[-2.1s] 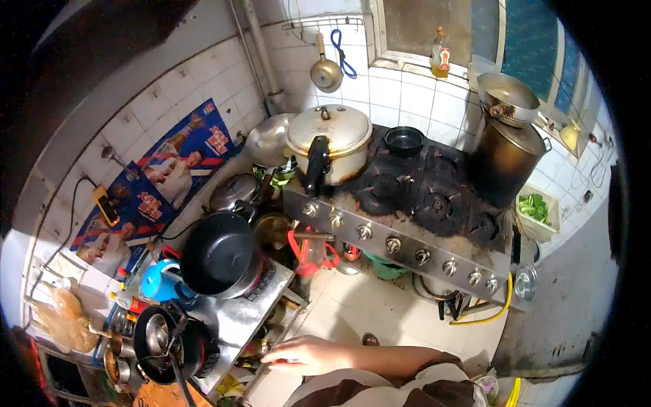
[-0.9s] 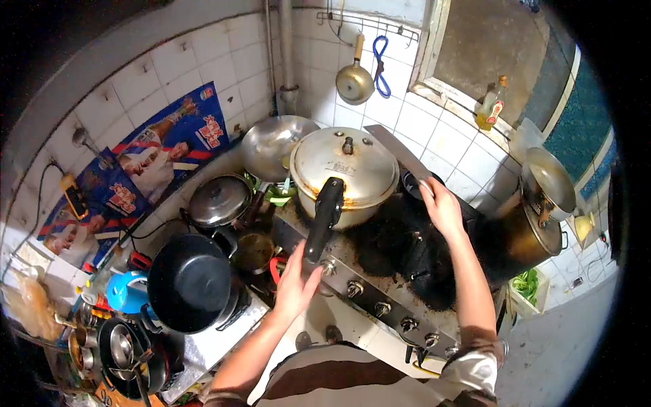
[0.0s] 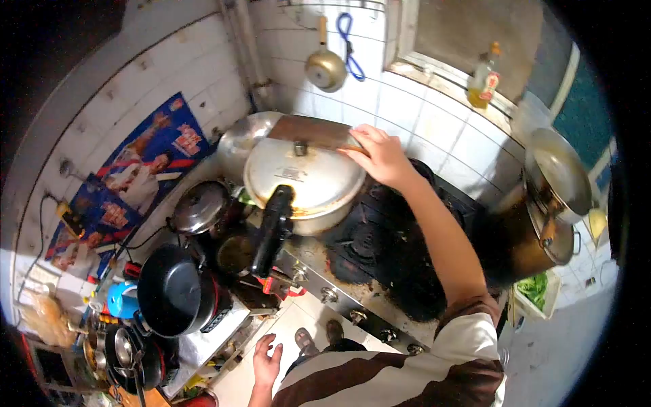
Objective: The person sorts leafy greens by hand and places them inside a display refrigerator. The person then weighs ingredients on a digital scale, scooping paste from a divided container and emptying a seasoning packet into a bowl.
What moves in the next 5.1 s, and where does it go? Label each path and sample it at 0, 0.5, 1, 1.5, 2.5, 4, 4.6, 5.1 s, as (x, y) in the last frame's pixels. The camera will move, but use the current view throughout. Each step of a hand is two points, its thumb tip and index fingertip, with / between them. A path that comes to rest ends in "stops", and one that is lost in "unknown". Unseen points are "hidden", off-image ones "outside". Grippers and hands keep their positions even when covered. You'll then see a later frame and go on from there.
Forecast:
bunch of leafy greens: (533, 288) (533, 288) (533, 288) (534, 281) (553, 280) (554, 281) (546, 278) (538, 280)
left hand: (280, 347)/(275, 338) (305, 382)/(301, 375) outside outside outside (551, 291)/(550, 289) (549, 290)/(543, 288) (554, 292)/(552, 290)
right hand: (355, 156)/(356, 138) (470, 352)/(472, 337) (546, 330)/(546, 325) (526, 295)/(529, 277) (560, 270)/(559, 264) (560, 270)/(556, 263) (552, 262)/(547, 261) (543, 263)/(540, 263)

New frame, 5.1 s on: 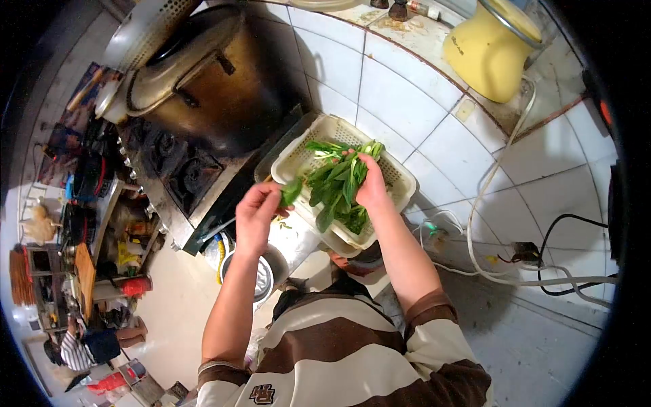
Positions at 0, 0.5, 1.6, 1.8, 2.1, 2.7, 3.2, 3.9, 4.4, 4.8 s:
bunch of leafy greens: (341, 181) (348, 180) (345, 181) (343, 179) (332, 180) (323, 180) (321, 181) (330, 176) (272, 106) (329, 176)
left hand: (278, 192)/(284, 188) (329, 196)/(312, 182) (332, 199)/(322, 189) (337, 185)/(315, 162) (338, 164)/(329, 154) (325, 167)/(331, 160) (322, 163)/(328, 161) (344, 172)/(341, 162) (327, 114)/(321, 101) (342, 173)/(338, 163)
right hand: (361, 154)/(350, 152) (358, 151)/(349, 148) (349, 160)/(340, 161) (345, 157)/(341, 157) (340, 155)/(330, 151) (347, 169)/(346, 164) (339, 179)/(336, 173) (327, 137)/(322, 123) (383, 142)/(374, 138) (351, 160)/(352, 152)

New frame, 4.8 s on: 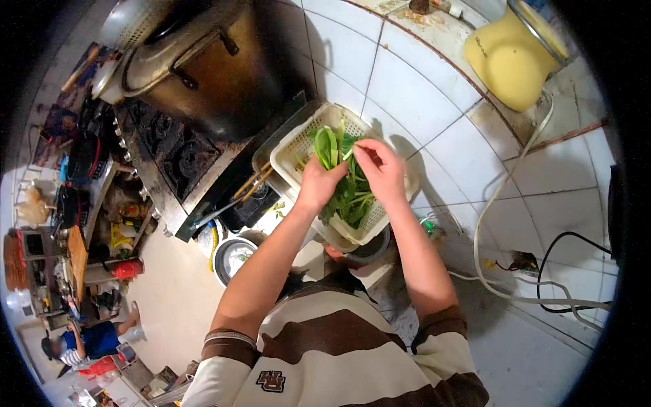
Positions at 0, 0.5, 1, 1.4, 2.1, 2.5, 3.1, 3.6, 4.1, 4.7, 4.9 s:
bunch of leafy greens: (332, 168) (329, 174) (288, 177) (298, 183) (291, 185) (307, 173) (323, 176) (313, 173) stops
left hand: (346, 166)/(341, 155) (338, 170)/(329, 157) (285, 155)/(284, 151) (297, 166)/(295, 160) (294, 170)/(294, 166) (309, 157)/(313, 154) (335, 170)/(330, 158) (319, 159)/(319, 154) (323, 162)/(322, 156) (325, 164)/(326, 160) (322, 167)/(325, 166)
right hand: (357, 153)/(358, 145) (361, 99)/(359, 88) (361, 164)/(367, 166) (350, 168)/(360, 169) (339, 149)/(344, 140) (350, 136)/(347, 139) (345, 141)/(342, 141) (332, 161)/(330, 144) (331, 164)/(326, 155) (336, 161)/(328, 151) (337, 162)/(329, 152)

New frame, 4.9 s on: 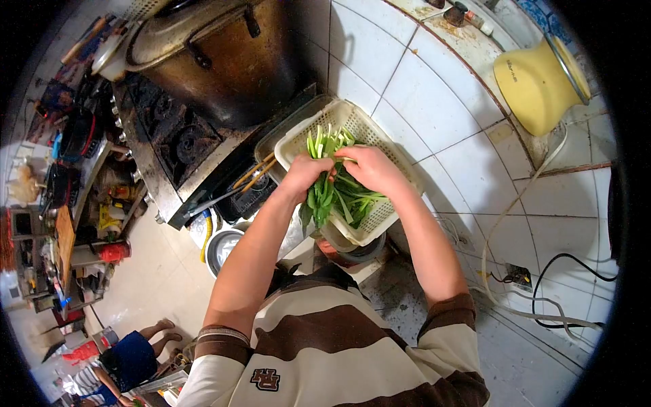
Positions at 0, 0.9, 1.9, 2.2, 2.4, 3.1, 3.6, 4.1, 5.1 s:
bunch of leafy greens: (322, 173) (322, 180) (303, 177) (321, 182) (330, 184) (272, 208) (136, 283) (98, 315) (70, 281)
left hand: (332, 165)/(333, 164) (338, 180)/(340, 174) (323, 172)/(318, 159) (337, 171)/(333, 165) (344, 173)/(341, 167) (281, 198)/(285, 183) (124, 270)/(126, 261) (88, 310)/(87, 305) (64, 276)/(65, 272)
right hand: (347, 160)/(340, 150) (344, 176)/(345, 175) (358, 167)/(353, 168) (357, 164)/(351, 162) (361, 156)/(351, 154) (296, 168)/(286, 154) (133, 253)/(132, 251) (96, 292)/(99, 294) (66, 282)/(68, 282)

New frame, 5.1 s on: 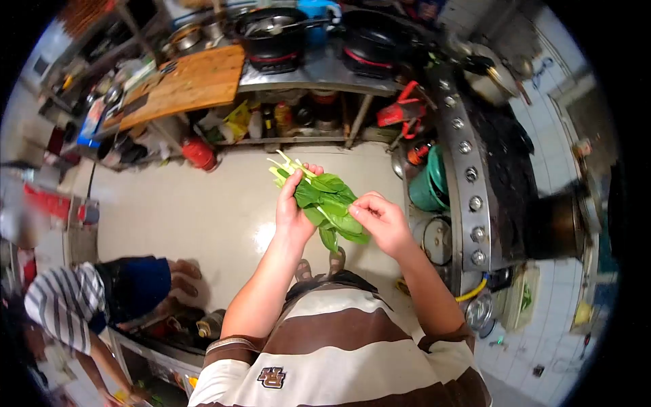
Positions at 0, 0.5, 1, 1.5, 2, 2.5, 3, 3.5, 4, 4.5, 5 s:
bunch of leafy greens: (317, 198) (435, 218) (500, 253) (481, 234) (285, 218) (144, 141) (114, 126) (139, 155) (194, 164) (160, 184) (75, 175)
long green leaf with pale stalk: (341, 218) (486, 252) (540, 299) hidden hidden hidden hidden hidden hidden hidden hidden
small oval green leaf: hidden hidden hidden hidden hidden hidden hidden (219, 221) (219, 221) (155, 202) (99, 188)
left hand: (301, 172)/(307, 168) (433, 189)/(435, 187) (505, 232)/(506, 227) (489, 221)/(485, 212) (305, 232)/(314, 216) (147, 151)/(152, 133) (107, 145)/(104, 133) (169, 198)/(173, 200) (218, 224)/(223, 228) (158, 206)/(155, 206) (73, 184)/(69, 181)
right hand: (354, 211)/(353, 213) (505, 253)/(501, 247) (543, 312)/(544, 304) (523, 277)/(518, 276) (298, 191)/(284, 204) (155, 127)/(143, 141) (115, 121)/(111, 130) (135, 154)/(141, 160) (191, 166)/(195, 170) (158, 189)/(161, 190) (74, 179)/(76, 182)

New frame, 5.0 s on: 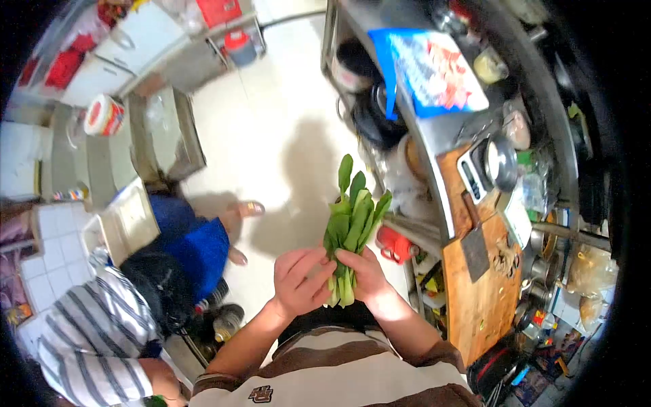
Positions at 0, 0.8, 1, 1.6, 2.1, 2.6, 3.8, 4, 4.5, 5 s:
bunch of leafy greens: (350, 234) outside outside outside outside hidden hidden outside hidden hidden
small oval green leaf: (321, 191) outside outside outside hidden hidden hidden hidden hidden hidden
left hand: (331, 277)/(333, 264) outside outside outside unknown
right hand: (340, 250)/(329, 238) outside outside outside outside unknown

